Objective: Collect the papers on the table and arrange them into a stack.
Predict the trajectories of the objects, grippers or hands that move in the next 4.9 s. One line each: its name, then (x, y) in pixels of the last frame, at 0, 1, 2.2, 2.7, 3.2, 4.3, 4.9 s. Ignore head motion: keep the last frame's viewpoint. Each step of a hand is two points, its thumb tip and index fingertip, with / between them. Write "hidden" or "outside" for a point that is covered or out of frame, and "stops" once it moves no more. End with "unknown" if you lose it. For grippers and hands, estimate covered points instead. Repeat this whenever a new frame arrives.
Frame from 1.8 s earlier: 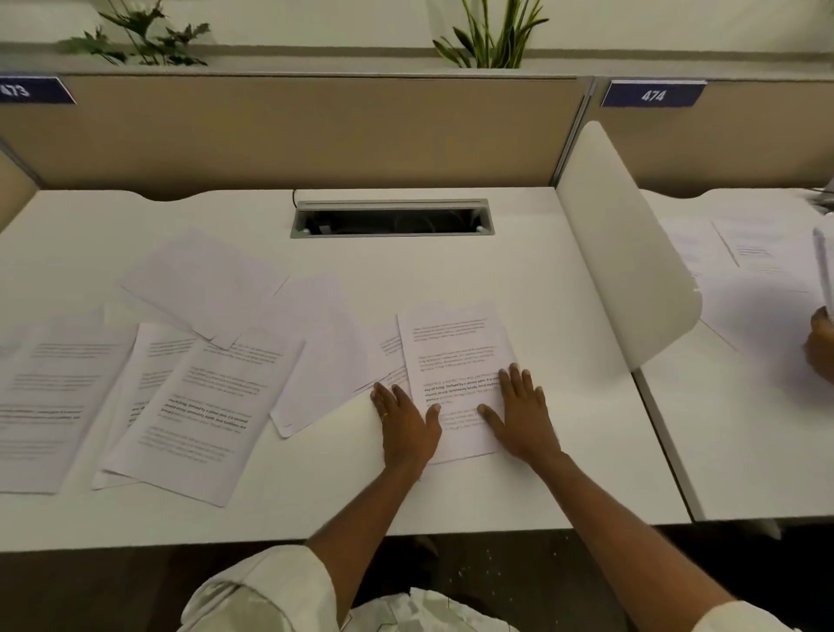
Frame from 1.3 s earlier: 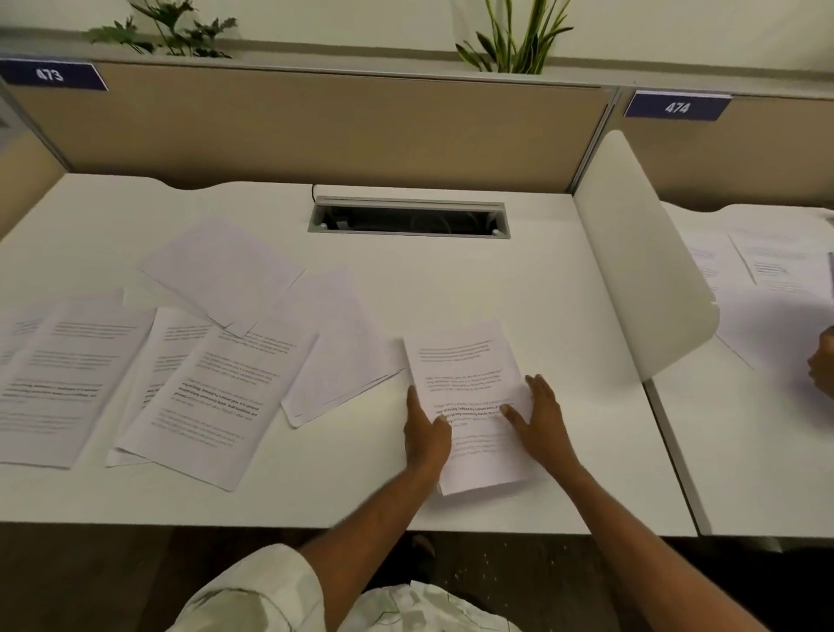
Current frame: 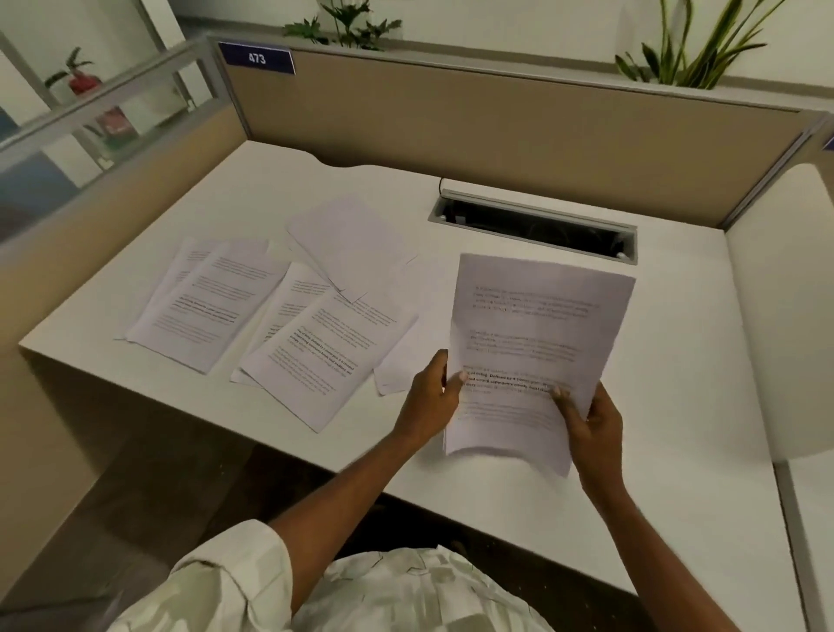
main stack of printed papers: (528, 358) (448, 360) (325, 284) (333, 315) (295, 325) (336, 372) (353, 376)
white sheets with blank backs: (420, 332) (420, 332) (420, 332) (420, 332) (420, 332) (435, 316) (382, 372)
left hand: (464, 371)/(463, 361) (292, 336)/(261, 323) (282, 286)/(286, 268) (301, 332)/(298, 302) (277, 348)/(272, 335) (322, 380)/(319, 367) (337, 370)/(329, 356)
right hand: (558, 390)/(560, 377) (469, 383)/(479, 377) (359, 322)/(373, 307) (367, 353)/(373, 335) (408, 355)/(425, 345) (465, 363)/(457, 350) (375, 441)/(359, 433)

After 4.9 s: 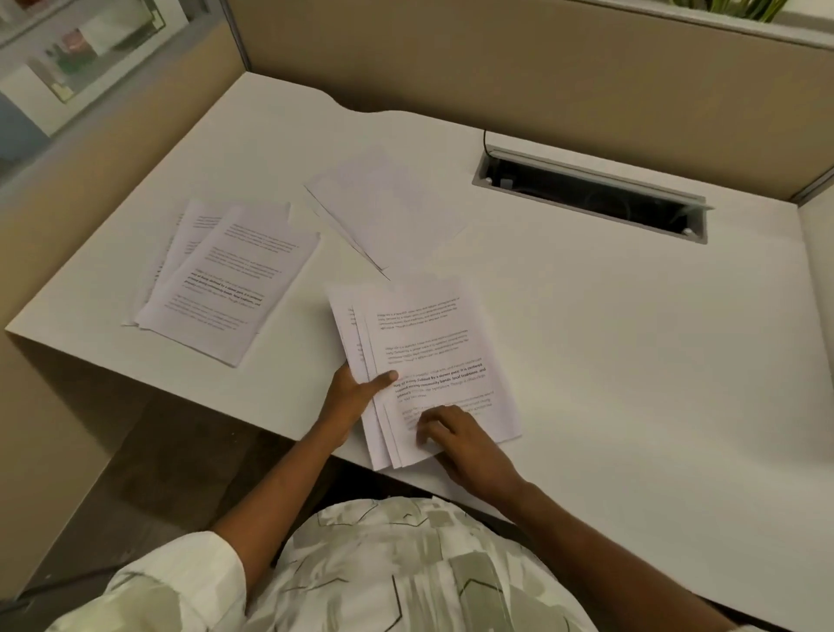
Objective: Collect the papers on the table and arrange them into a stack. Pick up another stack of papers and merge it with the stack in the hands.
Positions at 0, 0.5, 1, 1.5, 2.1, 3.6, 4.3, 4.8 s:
main stack of printed papers: (417, 378) (390, 365) (385, 348) (389, 351) (389, 352) (403, 358) (406, 325) (430, 244)
white sheets with blank backs: (382, 212) (382, 212) (382, 212) (372, 200) (365, 195) (373, 321) hidden hidden
left hand: (396, 370)/(382, 351) (355, 368)/(346, 347) (339, 350)/(338, 333) (347, 354)/(346, 336) (346, 357)/(345, 338) (289, 307)/(340, 315) (366, 339)/(361, 315) (382, 276)/(373, 241)
right hand: (442, 448)/(426, 440) (419, 288)/(425, 274) (373, 267)/(383, 237) (370, 255)/(376, 226) (379, 217)/(366, 183) (421, 357)/(461, 315) (464, 348)/(473, 333) (478, 267)/(488, 243)

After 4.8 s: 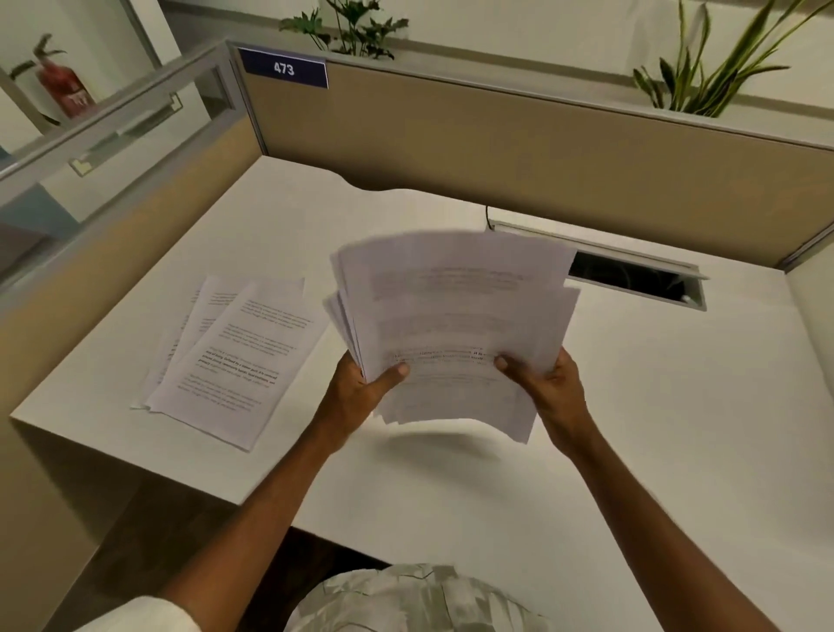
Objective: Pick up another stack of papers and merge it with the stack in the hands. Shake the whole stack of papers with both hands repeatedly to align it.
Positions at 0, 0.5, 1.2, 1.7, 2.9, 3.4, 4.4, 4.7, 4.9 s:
main stack of printed papers: (453, 332) (472, 373) (482, 375) (480, 395) (490, 407) (467, 405) (433, 414) (479, 333) (467, 343)
fanned pile of printed sheets: (235, 360) (235, 360) (235, 360) (235, 360) (259, 359) (262, 358) hidden hidden hidden
left hand: (408, 365)/(397, 330) (447, 386)/(440, 358) (410, 379)/(421, 355) (405, 390)/(414, 388) (201, 351)/(153, 336) (208, 351)/(188, 330) (403, 399)/(397, 373) (425, 357)/(425, 332) (435, 366)/(432, 324)
right hand: (502, 356)/(509, 330) (498, 399)/(508, 367) (544, 400)/(543, 381) (542, 403)/(531, 389) (505, 477)/(505, 452) (500, 431)/(499, 433) (475, 422)/(486, 410) (534, 355)/(557, 331) (529, 366)/(543, 336)

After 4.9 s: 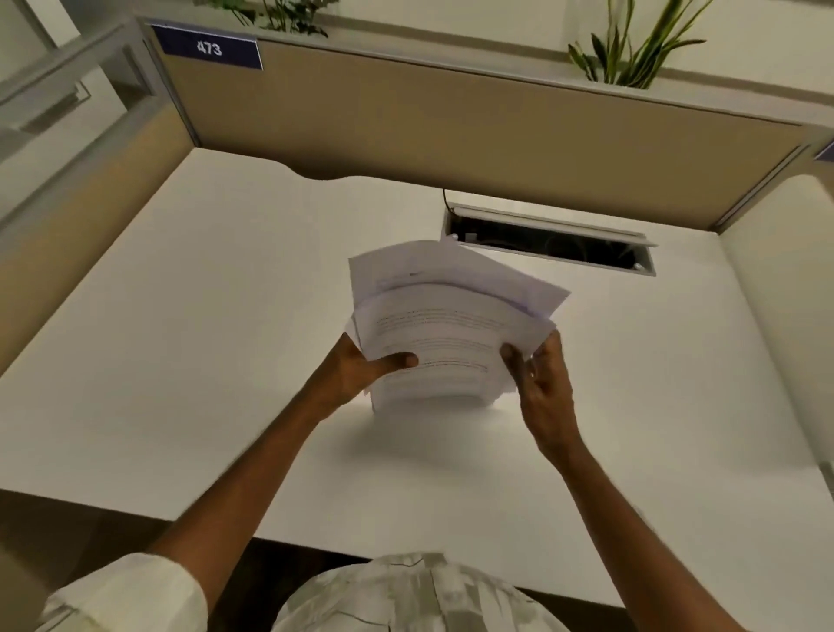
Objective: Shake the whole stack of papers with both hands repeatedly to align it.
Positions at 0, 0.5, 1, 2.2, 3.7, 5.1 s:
main stack of printed papers: (446, 332) (455, 349) (468, 344) (471, 345) (466, 360) (468, 413)
left hand: (416, 359)/(408, 316) (434, 377)/(426, 346) (433, 327)/(431, 313) (403, 357)/(408, 337) (375, 334)/(382, 314) (364, 415)/(363, 392)
right hand: (509, 348)/(520, 318) (498, 371)/(501, 348) (514, 350)/(517, 328) (536, 380)/(532, 365) (549, 388)/(551, 367) (550, 433)/(543, 414)

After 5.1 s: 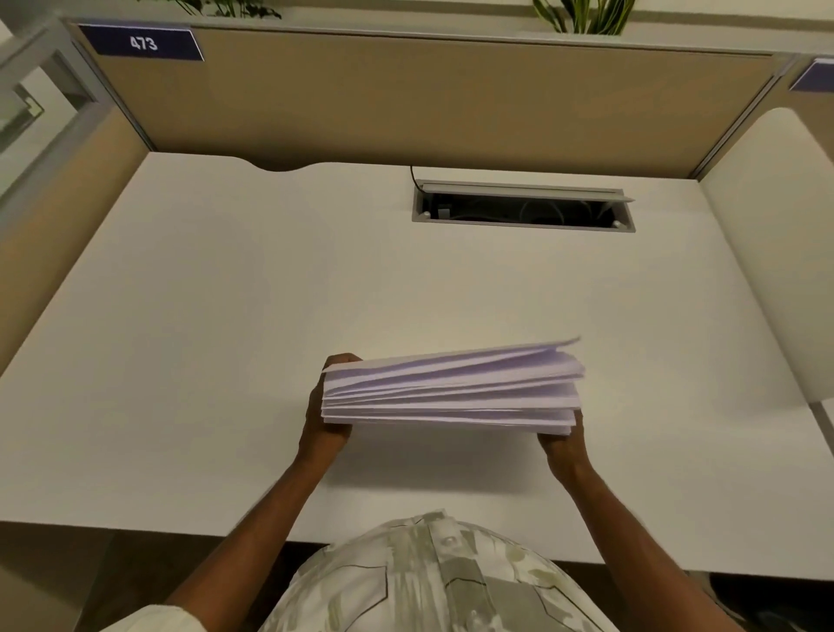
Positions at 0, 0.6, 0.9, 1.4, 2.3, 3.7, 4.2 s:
main stack of printed papers: (450, 394) (442, 359) (459, 373) (448, 366) (459, 322) (472, 321) (463, 328)
left hand: (347, 407)/(344, 384) (399, 412)/(390, 393) (386, 395)/(381, 380) (396, 309)/(398, 321) (387, 304)/(407, 305) (397, 347)/(395, 328) (399, 359)/(396, 342)
right hand: (533, 404)/(523, 386) (473, 396)/(470, 393) (499, 411)/(498, 386) (510, 396)/(500, 371) (519, 362)/(508, 350) (526, 371)/(522, 356) (516, 375)/(510, 360)

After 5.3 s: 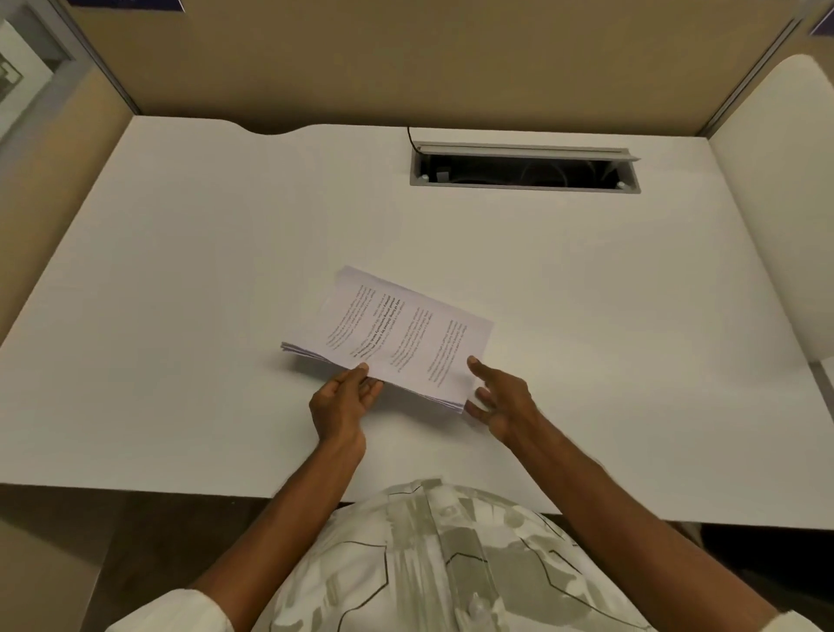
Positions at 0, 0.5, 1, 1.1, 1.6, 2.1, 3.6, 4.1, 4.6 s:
main stack of printed papers: (394, 336) (418, 349) (436, 286) (433, 283) (435, 298) (438, 310) (446, 327) (463, 274) (461, 296)
left hand: (366, 370)/(363, 367) (344, 366)/(346, 361) (349, 336)/(347, 312) (350, 337)/(346, 311) (349, 338)/(337, 315) (356, 350)/(333, 333) (401, 367)/(391, 344) (389, 286)/(378, 265) (404, 322)/(402, 305)
right hand: (462, 365)/(468, 377) (478, 367)/(485, 353) (513, 336)/(516, 321) (514, 334)/(516, 320) (509, 346)/(512, 331) (509, 353)/(509, 338) (488, 360)/(487, 347) (517, 318)/(512, 302) (524, 335)/(516, 318)

